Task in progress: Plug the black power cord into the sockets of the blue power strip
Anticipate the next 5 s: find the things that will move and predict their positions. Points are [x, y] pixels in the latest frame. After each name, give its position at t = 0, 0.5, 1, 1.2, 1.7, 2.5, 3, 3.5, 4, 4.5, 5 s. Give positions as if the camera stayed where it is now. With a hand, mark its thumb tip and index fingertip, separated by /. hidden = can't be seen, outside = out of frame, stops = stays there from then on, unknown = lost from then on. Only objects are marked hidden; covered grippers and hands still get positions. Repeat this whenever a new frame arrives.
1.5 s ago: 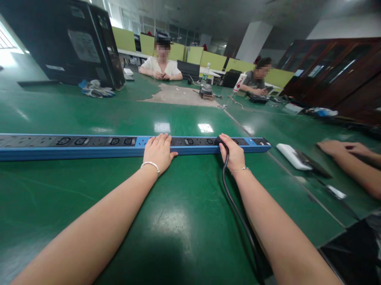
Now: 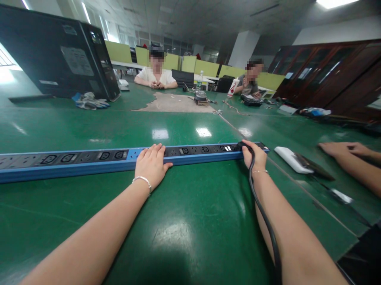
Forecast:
black power cord with plug: [246, 147] [266, 139] [254, 145] [253, 146] [265, 139] [251, 141] [221, 147] [218, 151] [223, 141] [187, 148] [174, 153]
right hand: [245, 147]/[243, 142] [259, 143]/[258, 138] [253, 145]/[252, 141] [252, 146]/[250, 142] [261, 142]/[259, 138] [249, 142]/[247, 137] [221, 146]/[218, 140] [218, 151]/[214, 143] [219, 146]/[218, 137] [186, 149]/[184, 142] [173, 151]/[171, 143]

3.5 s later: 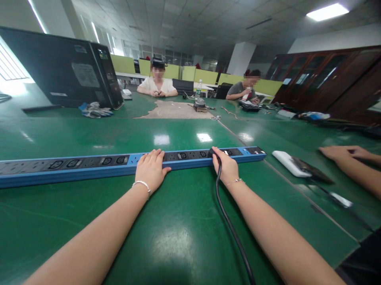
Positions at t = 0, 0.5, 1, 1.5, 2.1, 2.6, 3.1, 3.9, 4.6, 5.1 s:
black power cord with plug: [215, 155] [219, 146] [185, 153] [173, 158] [171, 159] [174, 164] [175, 160] [172, 152] [128, 158] [132, 164]
left hand: [169, 167]/[165, 152] [169, 167]/[164, 152] [169, 167]/[165, 153] [167, 167]/[162, 150] [142, 202]/[144, 178] [122, 219]/[130, 197] [170, 162]/[176, 150] [171, 149]/[175, 143] [133, 158]/[136, 151] [138, 162]/[140, 157]
right hand: [215, 156]/[211, 148] [216, 151]/[214, 142] [184, 154]/[182, 147] [172, 156]/[170, 149] [168, 160]/[168, 150] [173, 164]/[171, 152] [182, 170]/[179, 155] stops

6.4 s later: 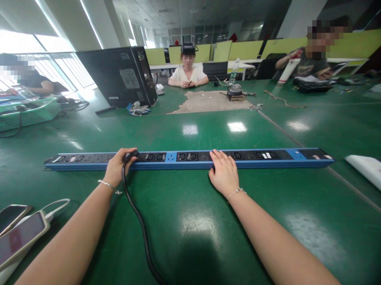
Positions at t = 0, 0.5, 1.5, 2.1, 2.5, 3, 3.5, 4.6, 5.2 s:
black power cord with plug: [129, 157] [132, 160] [143, 150] [168, 160] [168, 161] [167, 163] [172, 154] [205, 159] [205, 159]
left hand: [136, 157]/[135, 150] [140, 159]/[140, 152] [150, 152]/[147, 144] [174, 159]/[174, 152] [174, 162]/[174, 152] [165, 164]/[166, 154] [167, 164]/[166, 154] stops
right hand: [213, 167]/[210, 153] [213, 167]/[210, 153] [213, 167]/[210, 152] [213, 167]/[210, 153] [199, 170]/[195, 153] [167, 162]/[166, 152] [172, 152]/[168, 143] [203, 159]/[201, 150] [203, 159]/[201, 149]

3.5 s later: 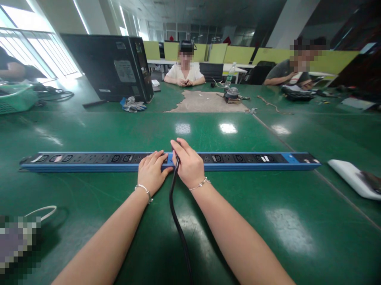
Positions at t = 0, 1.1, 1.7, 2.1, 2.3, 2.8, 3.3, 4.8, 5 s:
black power cord with plug: [177, 157] [208, 162] [209, 162] [238, 148] [257, 156] [257, 156] [255, 160] [290, 157] [288, 158]
right hand: [178, 155]/[173, 145] [207, 162]/[205, 152] [207, 162]/[204, 152] [238, 151]/[238, 140] [256, 157]/[255, 148] [255, 159]/[253, 150] [252, 162]/[248, 153] [288, 158]/[285, 152] [285, 159]/[283, 153]

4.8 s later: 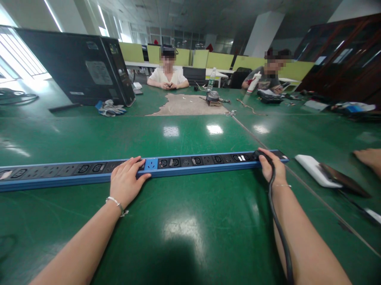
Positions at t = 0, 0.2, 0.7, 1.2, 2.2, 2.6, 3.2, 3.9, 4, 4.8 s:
black power cord with plug: [262, 155] [261, 156] [262, 157] [273, 155] [269, 155] [262, 154] [262, 154] [261, 154] [261, 155] [273, 150]
right hand: [260, 156]/[259, 150] [258, 157]/[257, 151] [261, 157]/[260, 150] [273, 156]/[272, 150] [272, 156]/[272, 150] [263, 155]/[262, 150] [263, 156]/[262, 150] [262, 156]/[261, 150] [261, 157]/[259, 150] [270, 153]/[269, 147]

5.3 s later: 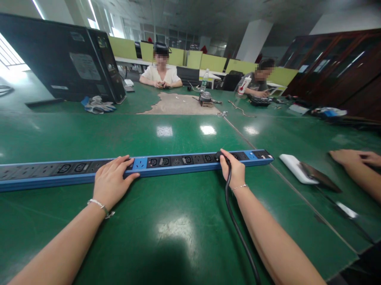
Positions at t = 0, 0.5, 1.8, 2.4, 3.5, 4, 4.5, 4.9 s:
black power cord with plug: [222, 156] [220, 159] [177, 161] [178, 165] [141, 160] [143, 159] [136, 168] [145, 160]
left hand: [136, 172]/[133, 159] [136, 172]/[133, 160] [139, 172]/[135, 160] [138, 172]/[135, 160] [95, 170]/[87, 153] [90, 171]/[78, 155] [91, 170]/[82, 155] [108, 169]/[107, 157]
right hand: [222, 157]/[220, 150] [219, 160]/[216, 153] [176, 160]/[174, 152] [176, 164]/[175, 154] [138, 161]/[137, 152] [141, 160]/[141, 152] [138, 166]/[136, 154] [143, 161]/[144, 152]

